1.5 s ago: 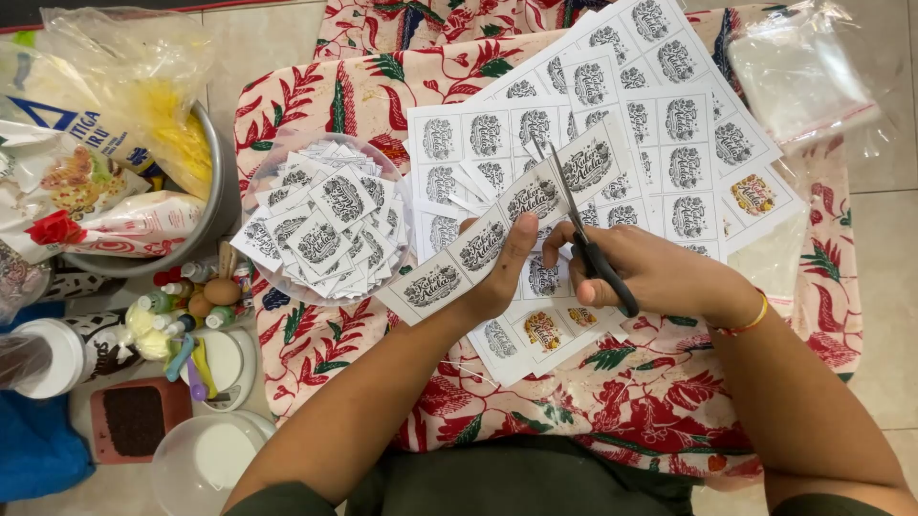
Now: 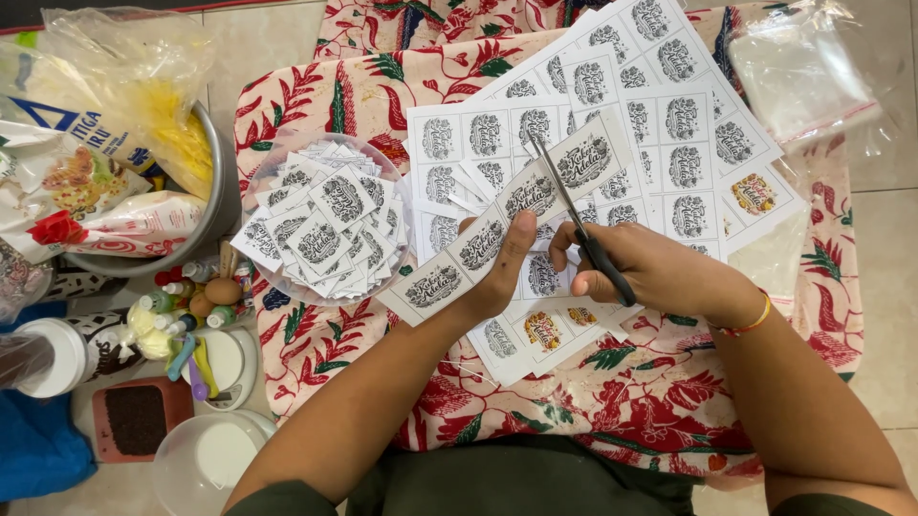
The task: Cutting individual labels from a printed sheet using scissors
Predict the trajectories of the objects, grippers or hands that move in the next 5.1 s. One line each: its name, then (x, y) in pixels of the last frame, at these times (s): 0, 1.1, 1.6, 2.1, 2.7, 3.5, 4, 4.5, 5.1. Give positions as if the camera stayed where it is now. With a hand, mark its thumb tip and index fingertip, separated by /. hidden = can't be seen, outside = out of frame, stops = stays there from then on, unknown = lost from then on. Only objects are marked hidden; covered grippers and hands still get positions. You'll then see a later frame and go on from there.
black-handled scissors: (579, 229) (581, 229) (585, 223) (659, 186) (637, 203) (583, 232) stops
printed paper label strip: (502, 225) (497, 228) (477, 241) (514, 232) (518, 203) (535, 202) stops
left hand: (536, 230)/(539, 224) (540, 231)/(541, 232) (540, 231)/(540, 225) (540, 230)/(542, 213) (510, 214)/(496, 259) (523, 212)/(515, 260) stops
right hand: (564, 288)/(549, 252) (561, 287)/(568, 281) (562, 278)/(576, 283) (590, 217)/(589, 215) (630, 254)/(617, 268) (582, 300)/(550, 232) (579, 294)/(550, 231) (574, 293)/(552, 255) (570, 292)/(586, 289)

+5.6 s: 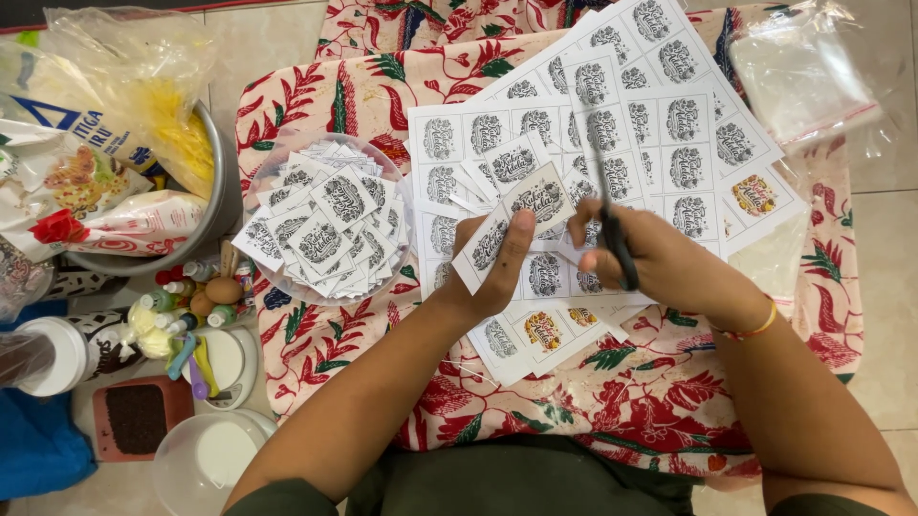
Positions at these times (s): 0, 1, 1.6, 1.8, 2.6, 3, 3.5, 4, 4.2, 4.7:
black-handled scissors: (607, 212) (641, 201) (587, 234) stops
printed paper label strip: (514, 222) (555, 182) (562, 187) stops
right hand: (570, 267)/(579, 263) (625, 255)/(614, 255) (587, 298)/(563, 272) (587, 297)/(562, 271) (587, 298)/(561, 268) (583, 305)/(555, 235) (582, 304)/(555, 238) (579, 297)/(553, 237) stops

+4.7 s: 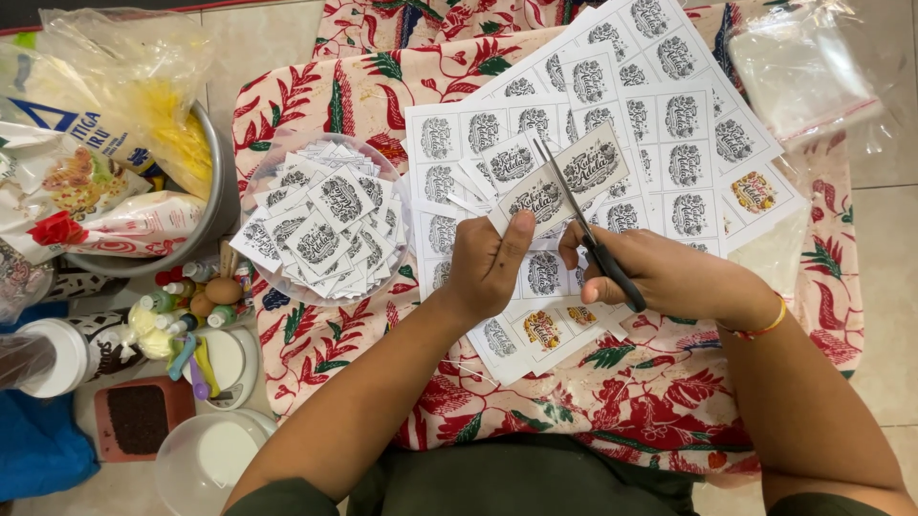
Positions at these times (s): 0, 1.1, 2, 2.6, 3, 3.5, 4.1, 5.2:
black-handled scissors: (587, 231) (588, 230) (596, 222) (650, 187) (676, 188) (684, 185) (670, 188) (577, 241)
printed paper label strip: (562, 185) (560, 184) (536, 201) (541, 207) (571, 245) (579, 243) (554, 206) (523, 190)
left hand: (520, 219)/(522, 269) (518, 218)/(521, 270) (518, 216)/(519, 271) (529, 216)/(517, 276) (567, 243)/(533, 292) (570, 249)/(530, 291) (551, 230)/(519, 280) (518, 217)/(510, 267)
right hand: (578, 295)/(553, 237) (572, 290)/(592, 289) (575, 286)/(591, 290) (573, 229)/(575, 214) (584, 220)/(592, 202) (596, 221)/(605, 226) (575, 217)/(583, 223) (565, 302)/(534, 246)

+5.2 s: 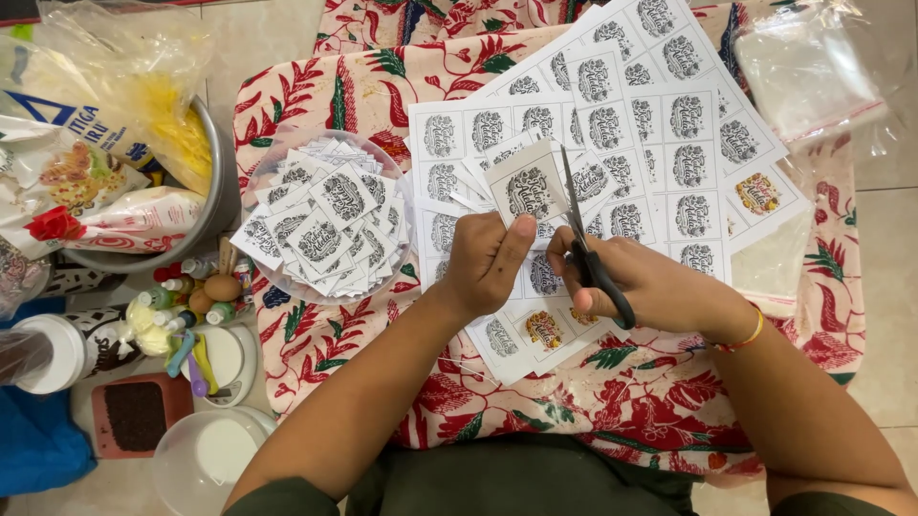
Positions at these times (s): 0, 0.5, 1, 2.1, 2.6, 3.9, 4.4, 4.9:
right hand: (569, 302)/(538, 246) (569, 297)/(539, 237) (570, 295)/(541, 232) (566, 294)/(540, 252) (564, 296)/(550, 270) (563, 291)/(562, 280) (559, 289)/(570, 286) (556, 286)/(572, 286)

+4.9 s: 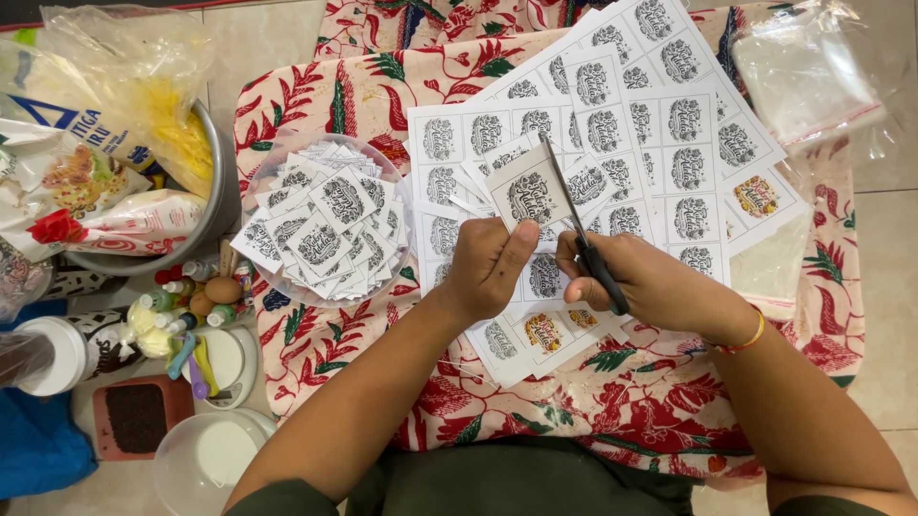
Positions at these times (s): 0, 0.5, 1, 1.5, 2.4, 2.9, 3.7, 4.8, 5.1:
black-handled scissors: (581, 232) (581, 232) (586, 243) (706, 200) (706, 175) (591, 270) (586, 248) (593, 243) (593, 243)
printed paper label strip: (528, 193) (528, 193) (530, 197) (571, 223) (549, 206) (498, 171) (526, 192) (542, 203) (542, 203)
left hand: (528, 224)/(512, 274) (527, 224)/(514, 274) (527, 223)/(512, 275) (562, 253)/(531, 289) (545, 231)/(513, 279) (497, 199)/(495, 255) (523, 208)/(506, 271) (538, 221)/(506, 276) (539, 221)/(505, 276)
right hand: (554, 289)/(571, 289) (552, 288)/(576, 292) (589, 306)/(548, 249) (599, 218)/(644, 188) (605, 193)/(651, 188) (605, 334)/(598, 326) (584, 299)/(566, 313) (585, 297)/(581, 301) (584, 297)/(580, 300)

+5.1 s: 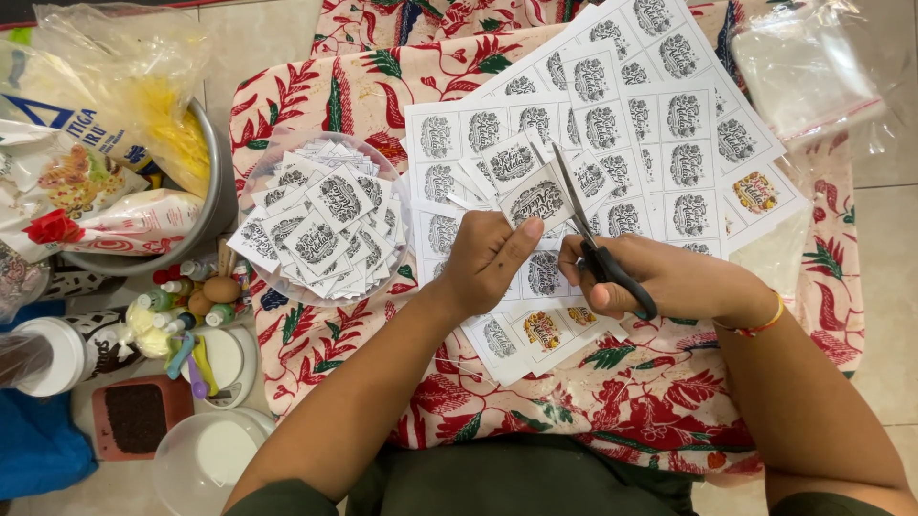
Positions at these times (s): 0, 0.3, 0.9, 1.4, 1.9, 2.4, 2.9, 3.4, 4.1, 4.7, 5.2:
black-handled scissors: (591, 241) (589, 239) (588, 237) (588, 235) (588, 235) (586, 232) (586, 231) (587, 231) (587, 229) (660, 217) (678, 187)
printed paper label strip: (539, 201) (539, 202) (539, 201) (537, 202) (538, 202) (537, 202) (537, 201) (537, 202) (535, 203) (575, 245) (561, 211)
left hand: (537, 219)/(503, 275) (535, 218)/(505, 274) (536, 217)/(504, 274) (535, 218)/(503, 275) (535, 219)/(503, 275) (535, 219)/(503, 275) (533, 218)/(502, 276) (533, 218)/(504, 276) (533, 217)/(504, 273) (571, 256)/(532, 290) (557, 233)/(516, 276)
right hand: (582, 295)/(578, 297) (579, 297)/(578, 297) (578, 298)/(582, 296) (575, 297)/(585, 296) (576, 294)/(594, 293) (574, 296)/(596, 295) (576, 295)/(598, 296) (573, 295)/(599, 296) (568, 292)/(606, 296) (589, 224)/(588, 213) (588, 217)/(588, 216)

